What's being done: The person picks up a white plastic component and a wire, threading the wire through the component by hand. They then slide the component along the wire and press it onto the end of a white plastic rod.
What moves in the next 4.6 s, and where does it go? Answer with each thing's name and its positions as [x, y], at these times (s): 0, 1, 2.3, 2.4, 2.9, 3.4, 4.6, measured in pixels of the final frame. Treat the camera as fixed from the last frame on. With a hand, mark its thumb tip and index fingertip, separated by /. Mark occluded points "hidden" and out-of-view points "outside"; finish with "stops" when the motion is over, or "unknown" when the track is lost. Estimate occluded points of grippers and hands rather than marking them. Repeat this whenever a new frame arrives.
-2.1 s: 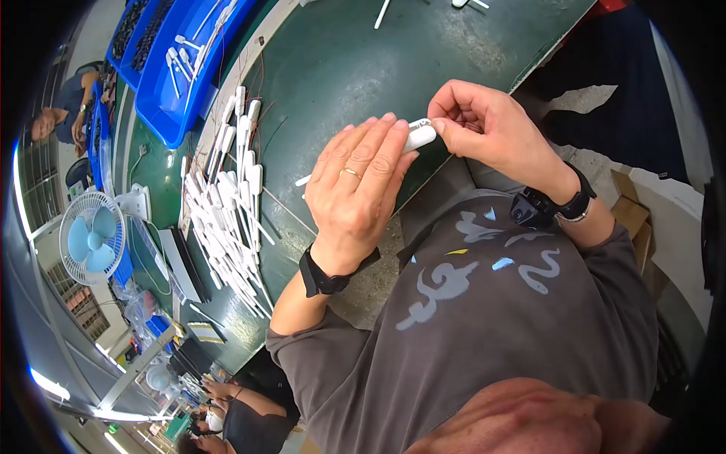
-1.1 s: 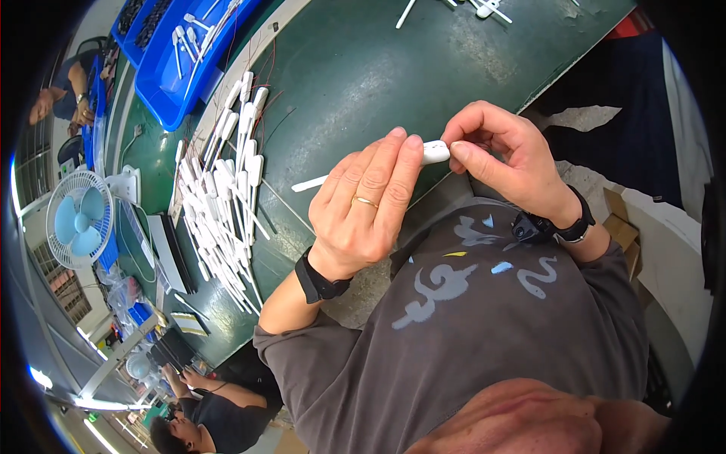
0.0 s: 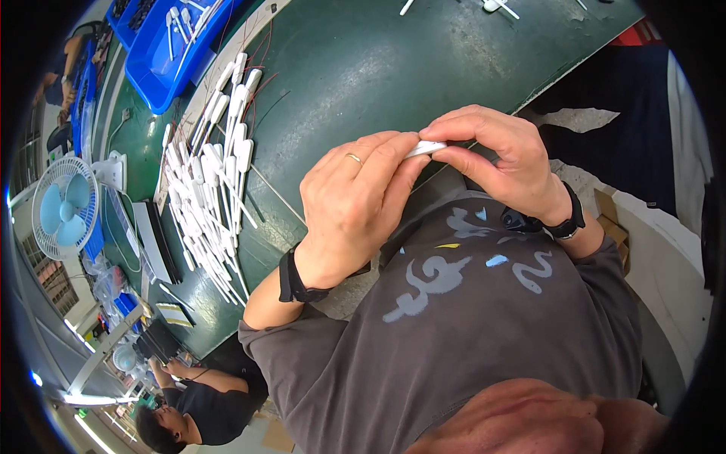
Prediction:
white plastic stemmed housing with red and black wires: [417, 149] [416, 139] [438, 149] [432, 153] [431, 154] [448, 189] [427, 100]
left hand: [414, 162]/[411, 140] [408, 157]/[402, 136] [420, 162]/[405, 124] [412, 161]/[402, 125] [441, 175]/[435, 124] [465, 204]/[459, 143] [414, 116]/[422, 112]
right hand: [442, 153]/[429, 132] [426, 148]/[402, 121] [441, 165]/[421, 140] [439, 168]/[420, 142] [437, 169]/[420, 141] [448, 199]/[434, 173] [451, 82]/[425, 69]

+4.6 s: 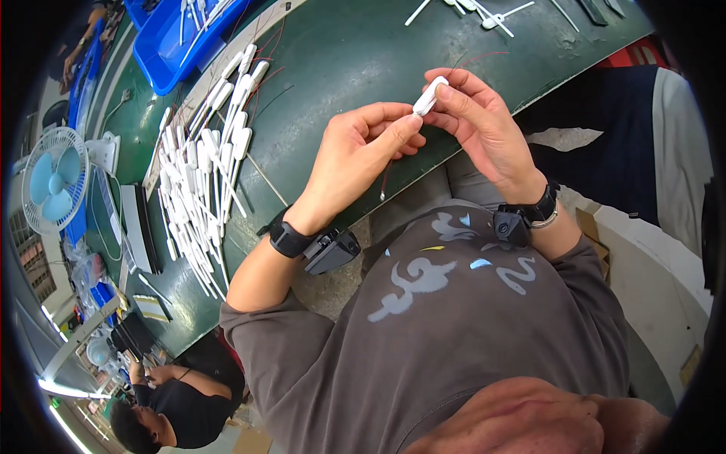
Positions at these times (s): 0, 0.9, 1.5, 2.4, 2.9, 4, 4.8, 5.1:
white plastic stemmed housing with red and black wires: [424, 103] [418, 145] [409, 91] [397, 92] [393, 104] [387, 99] stops
left hand: [411, 116]/[418, 115] [403, 143]/[404, 135] [413, 117]/[414, 102] [419, 133]/[418, 112] [416, 135]/[415, 120] [414, 130]/[407, 110] stops
right hand: [448, 87]/[424, 75] [439, 149]/[429, 140] [440, 124]/[420, 109] [427, 131]/[415, 118] [426, 134]/[417, 126] [424, 132]/[410, 118] [426, 126]/[408, 116] [424, 124]/[407, 115]

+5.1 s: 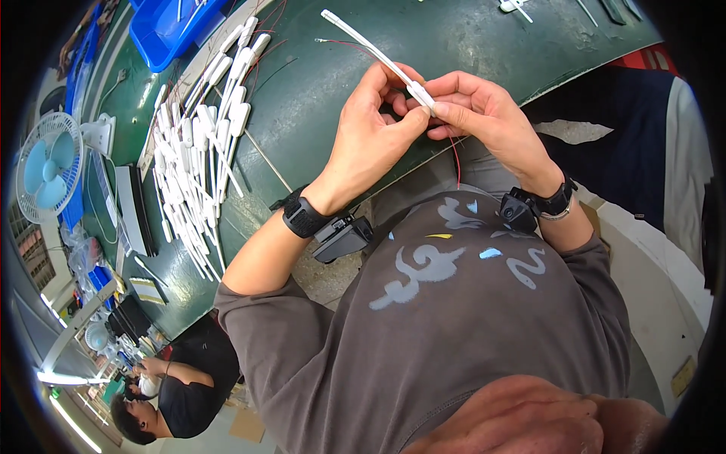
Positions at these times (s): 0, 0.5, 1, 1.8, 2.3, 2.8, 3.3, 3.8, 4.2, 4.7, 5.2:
white plastic stemmed housing with red and black wires: [397, 72] [394, 77] [398, 73] [407, 66] [408, 72] [430, 64] [425, 71] [426, 75] [428, 90] [416, 115] [404, 107]
left hand: [428, 109]/[417, 84] [427, 114]/[416, 89] [424, 100]/[419, 83] [337, 43]/[340, 38] [319, 37]/[327, 35] [337, 45]/[347, 42] [352, 61]/[358, 47] [373, 80]/[378, 65] [371, 75]/[375, 83] [380, 96]/[378, 112] [354, 86]/[355, 95]
right hand: [436, 104]/[418, 94] [434, 114]/[418, 98] [435, 104]/[418, 96] [440, 92]/[422, 82] [443, 90]/[424, 90] [461, 80]/[442, 82] [455, 83]/[439, 84] [455, 84]/[436, 90] [458, 91]/[437, 100] [456, 107]/[440, 122] [438, 101]/[426, 118]

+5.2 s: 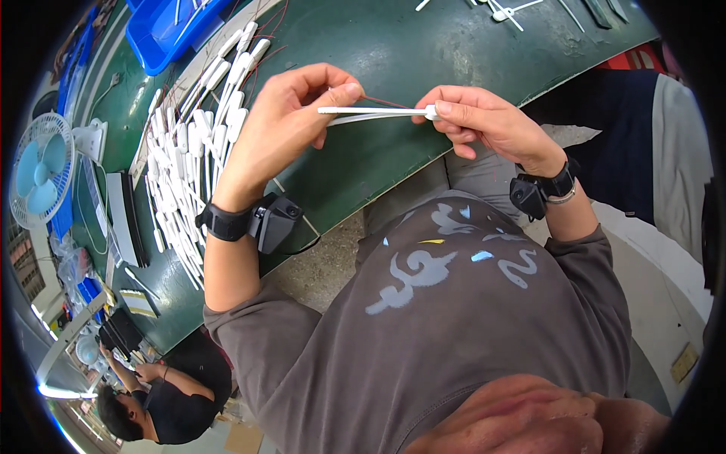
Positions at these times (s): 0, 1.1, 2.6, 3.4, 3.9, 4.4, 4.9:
white plastic stemmed housing with red and black wires: [403, 112] [401, 101] [419, 78] [420, 81] [417, 86] stops
left hand: [355, 91]/[355, 101] [346, 72]/[355, 90] [360, 70]/[372, 67] [365, 78]/[366, 67] [361, 77]/[362, 72] [352, 73]/[352, 56] [354, 70]/[356, 51]
right hand: [436, 107]/[423, 124] [431, 105]/[422, 97] [440, 86]/[438, 86] [440, 88]/[437, 91] [437, 92]/[435, 94] stops

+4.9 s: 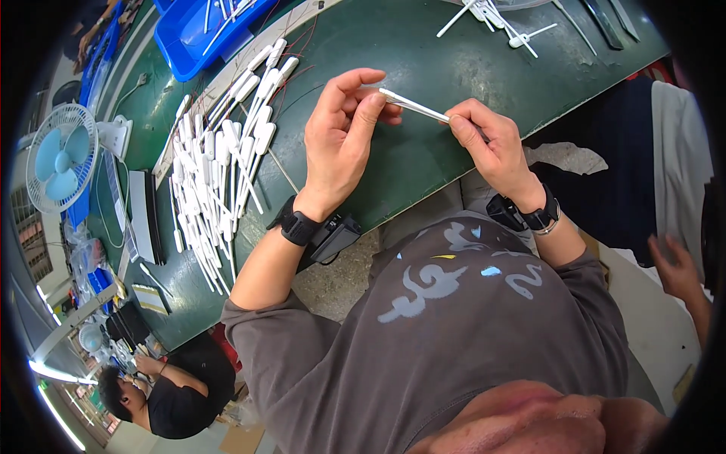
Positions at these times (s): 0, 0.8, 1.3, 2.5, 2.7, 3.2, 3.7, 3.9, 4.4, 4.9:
white plastic stemmed housing with red and black wires: [436, 115] [436, 115] [433, 122] [434, 119] [429, 122] [426, 132] [422, 132] [423, 132] [423, 124] [421, 125]
left hand: [378, 96]/[380, 77] [384, 99]/[398, 86] [391, 107]/[400, 92] [382, 98]/[396, 80] [397, 108]/[408, 84] [399, 110]/[406, 88] [393, 112]/[405, 90] [386, 100]/[400, 90] [355, 82]/[372, 86] [388, 114]/[390, 103]
right hand: [455, 122]/[450, 124] [457, 119]/[451, 124] [453, 129]/[450, 140] [451, 125]/[450, 123] [441, 126]/[439, 127] [436, 126]/[429, 152] [431, 134]/[427, 156] [433, 132]/[429, 153] [450, 119]/[426, 119] [451, 142]/[446, 126]

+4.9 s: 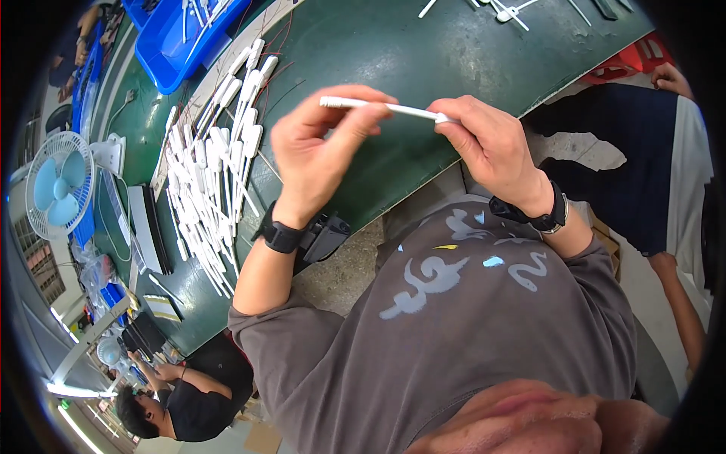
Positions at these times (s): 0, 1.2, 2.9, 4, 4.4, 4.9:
white plastic stemmed housing with red and black wires: [408, 110] [424, 97] [401, 105] [416, 116] [465, 78] [491, 120]
left hand: [371, 103]/[373, 91] [400, 106]/[405, 106] [408, 126]/[413, 114] [415, 126]/[431, 118] [411, 119]/[411, 103] [435, 152]/[428, 135]
right hand: [443, 125]/[436, 109] [439, 114]/[408, 130] [422, 140]/[402, 125] [432, 144]/[418, 160] [456, 107]/[425, 104] [451, 152]/[435, 126]

